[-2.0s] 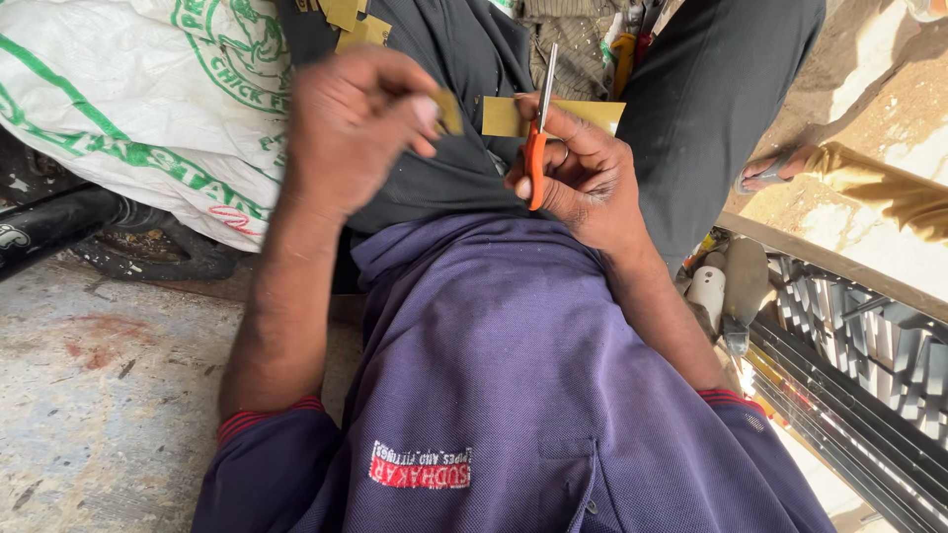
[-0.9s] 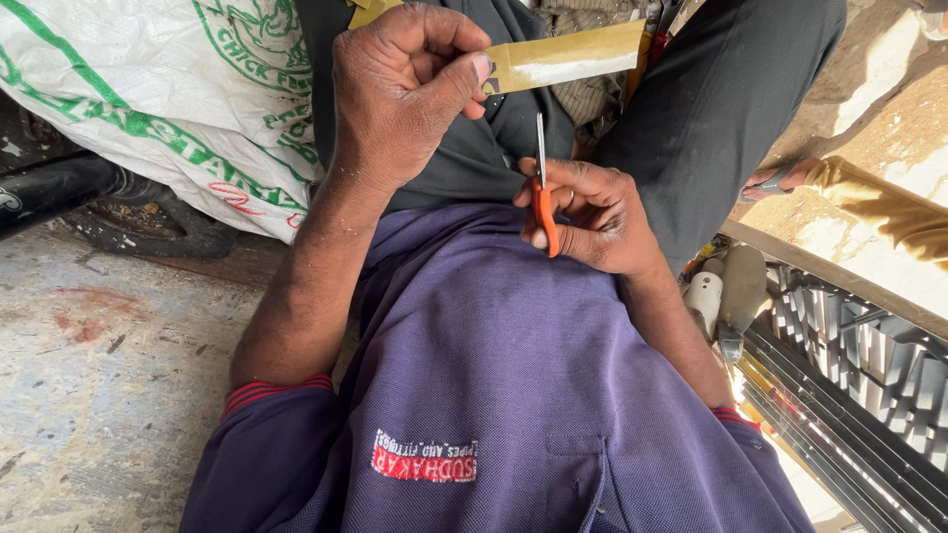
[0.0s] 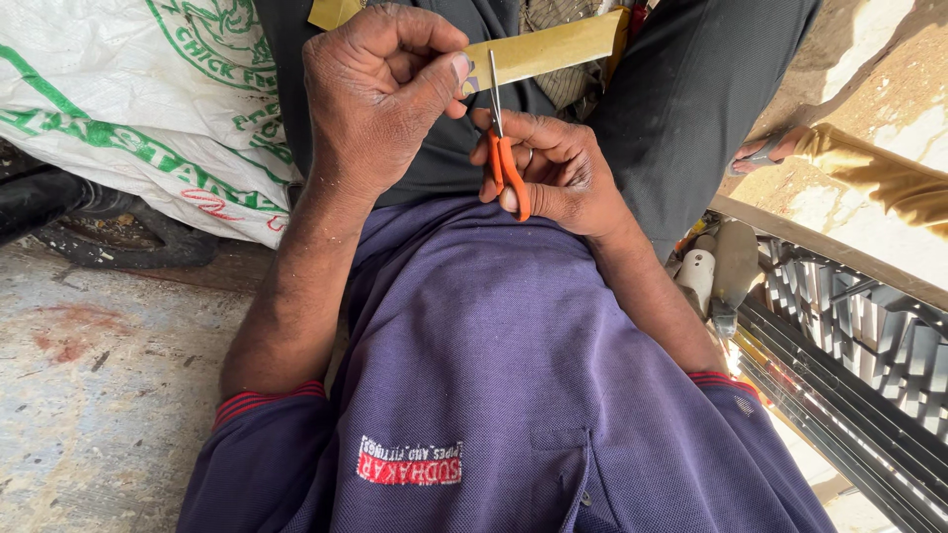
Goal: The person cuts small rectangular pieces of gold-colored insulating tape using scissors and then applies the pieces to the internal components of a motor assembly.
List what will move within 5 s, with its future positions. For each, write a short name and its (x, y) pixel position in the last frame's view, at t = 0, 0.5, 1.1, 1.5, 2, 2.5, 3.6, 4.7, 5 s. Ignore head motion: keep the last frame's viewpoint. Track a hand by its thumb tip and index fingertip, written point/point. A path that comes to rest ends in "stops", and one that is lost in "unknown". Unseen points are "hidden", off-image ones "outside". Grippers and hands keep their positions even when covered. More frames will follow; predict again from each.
orange-handled scissors: (499, 144) (485, 145) (478, 145) (518, 122) (501, 95) (501, 95) (501, 95) (488, 153) (492, 149)
gold tape strip: (542, 50) (537, 51) (525, 106) (502, 91) (553, 104) (538, 91) (531, 79) (529, 65) (518, 56)
small gold tape piece with black mark: (470, 80) (466, 80) (471, 87) (452, 75) (462, 88) (472, 99) (472, 93) (471, 80) (461, 76)
left hand: (459, 50)/(454, 38) (458, 49)/(456, 41) (464, 72)/(457, 56) (427, 44)/(420, 32) outside (451, 71)/(448, 52) (468, 72)/(464, 59) (465, 54)/(463, 42) (455, 50)/(453, 38)
right hand: (502, 200)/(490, 117) (490, 199)/(483, 112) (485, 189)/(477, 119) (508, 164)/(505, 141) (530, 93)/(527, 83) (518, 92)/(514, 73) (512, 139)/(517, 103) (498, 218)/(481, 128) (500, 213)/(484, 127)

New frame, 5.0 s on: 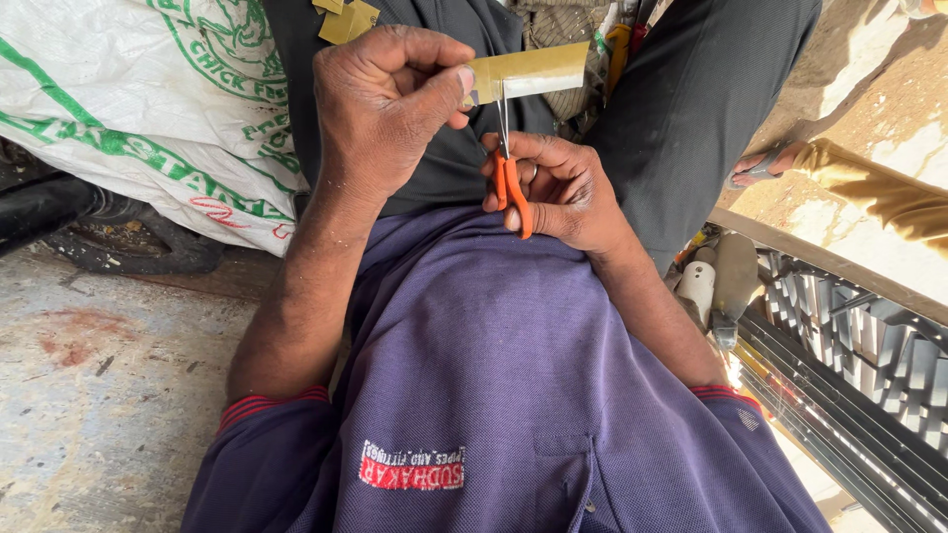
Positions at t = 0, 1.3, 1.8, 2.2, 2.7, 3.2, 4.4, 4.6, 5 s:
orange-handled scissors: (505, 163) (511, 156) (522, 143) hidden hidden hidden (503, 158) (486, 162) (491, 161)
gold tape strip: (527, 73) (529, 111) (451, 44) (473, 141) (505, 138) (518, 144) (540, 107) (537, 100) (526, 93)
small gold tape piece with black mark: (472, 92) (485, 99) hidden hidden hidden hidden (498, 119) (496, 109) (482, 108)
left hand: (467, 67)/(466, 56) (476, 92)/(472, 76) (404, 29)/(390, 3) (437, 106)/(435, 86) (314, 33)/(306, 18) (473, 139)/(473, 115) (494, 102)/(494, 88) (488, 92)/(486, 81) (474, 83)/(474, 73)
right hand: (509, 223)/(494, 140) (496, 200)/(491, 127) (502, 175)/(511, 165) (498, 156)/(493, 117) (503, 145)/(499, 118) (508, 158)/(507, 130) (547, 114)/(528, 110) (499, 165)/(494, 144) (503, 195)/(489, 144)

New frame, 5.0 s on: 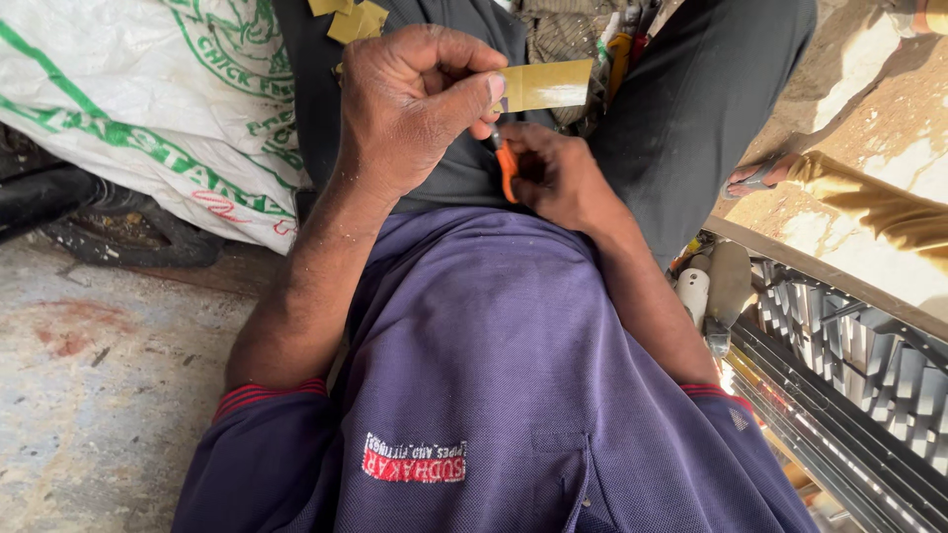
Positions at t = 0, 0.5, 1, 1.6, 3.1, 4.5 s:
orange-handled scissors: (504, 155) (528, 172) (512, 164) (506, 154) (530, 156) (530, 156)
gold tape strip: (545, 84) (542, 88) (537, 87) hidden (553, 73) (525, 87)
right hand: (513, 190)/(500, 139) (524, 229)/(511, 146) (503, 218)/(497, 139) (500, 200)/(494, 128) (559, 73)/(566, 60) (550, 98)/(540, 76)

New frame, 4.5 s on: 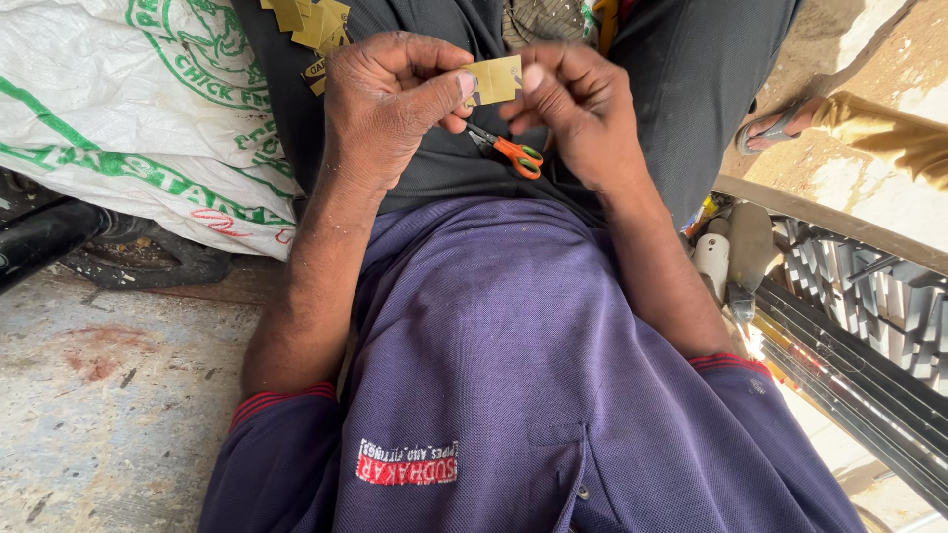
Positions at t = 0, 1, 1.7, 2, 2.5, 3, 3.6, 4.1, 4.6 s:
orange-handled scissors: (505, 148) (507, 162) (490, 142) (488, 139) (484, 132) (478, 140) stops
gold tape strip: (496, 78) (474, 55) (485, 67) (485, 77) (436, 67) (460, 100) (490, 104) stops
small gold tape piece with black mark: (471, 92) (449, 71) (463, 84) (466, 90) hidden hidden hidden hidden hidden
left hand: (466, 77)/(462, 60) (440, 53)/(432, 39) (454, 64)/(450, 55) (461, 79)/(457, 69) (412, 55)/(400, 43) (445, 88)/(440, 81) (271, 14)/(263, 7) (472, 97)/(460, 73) (480, 96)/(475, 82)
right hand: (523, 87)/(512, 65) (516, 214)/(494, 136) (494, 198)/(479, 118) (493, 192)/(480, 117) (494, 172)/(498, 134) (501, 168)/(484, 150) (502, 100)/(500, 87) stops

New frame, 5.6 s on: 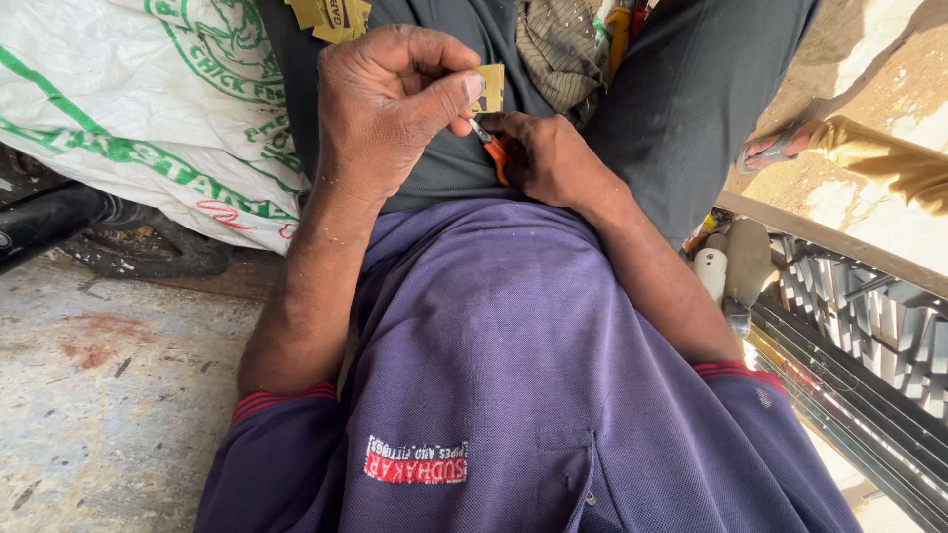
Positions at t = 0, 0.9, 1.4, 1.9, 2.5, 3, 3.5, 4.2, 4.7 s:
orange-handled scissors: (495, 150) (494, 153) (498, 151) (496, 149) (497, 138) (536, 122) (540, 120) (547, 115) (547, 115)
gold tape strip: (490, 86) (480, 69) (478, 65) (479, 71) (486, 93) (344, 12) (472, 90) (549, 142) (549, 152)
left hand: (476, 73)/(469, 59) (463, 59)/(455, 45) (462, 56)/(454, 41) (461, 59)/(455, 45) (475, 85)/(472, 69) (344, 12)/outside (445, 79)/(442, 58) (538, 130)/(540, 129) (544, 146)/(540, 136)
right hand: (509, 169)/(487, 116) (497, 217)/(476, 132) (499, 213)/(481, 129) (497, 211)/(480, 127) (500, 197)/(490, 116) (540, 138)/(549, 114) (512, 131)/(511, 95) (566, 138)/(556, 127) (561, 150)/(553, 146)

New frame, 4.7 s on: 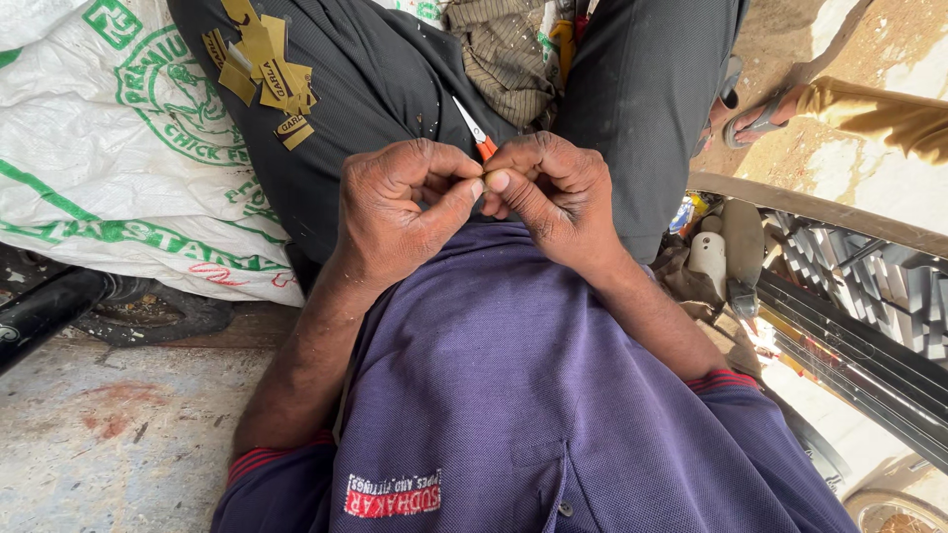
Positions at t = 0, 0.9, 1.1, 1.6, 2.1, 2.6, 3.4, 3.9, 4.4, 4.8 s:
gold tape strip: (484, 179) (500, 180) (500, 182) (502, 189) (500, 196) (494, 200) (492, 193) (486, 193) stops
left hand: (479, 175)/(471, 167) (491, 169)/(491, 171) (495, 174)/(493, 171) (498, 186)/(490, 181) (491, 194)/(485, 188) (488, 191)/(483, 191) (480, 192)/(470, 198) (494, 198)/(483, 183) (482, 194)/(475, 189) (464, 188)/(473, 193)
right hand: (495, 176)/(489, 172) (514, 174)/(502, 167) (515, 176)/(502, 165) (516, 186)/(509, 179) (513, 194)/(507, 187) (508, 194)/(501, 190) (496, 206)/(496, 199) (502, 188)/(499, 181) (498, 193)/(495, 189) (492, 198)/(490, 192)

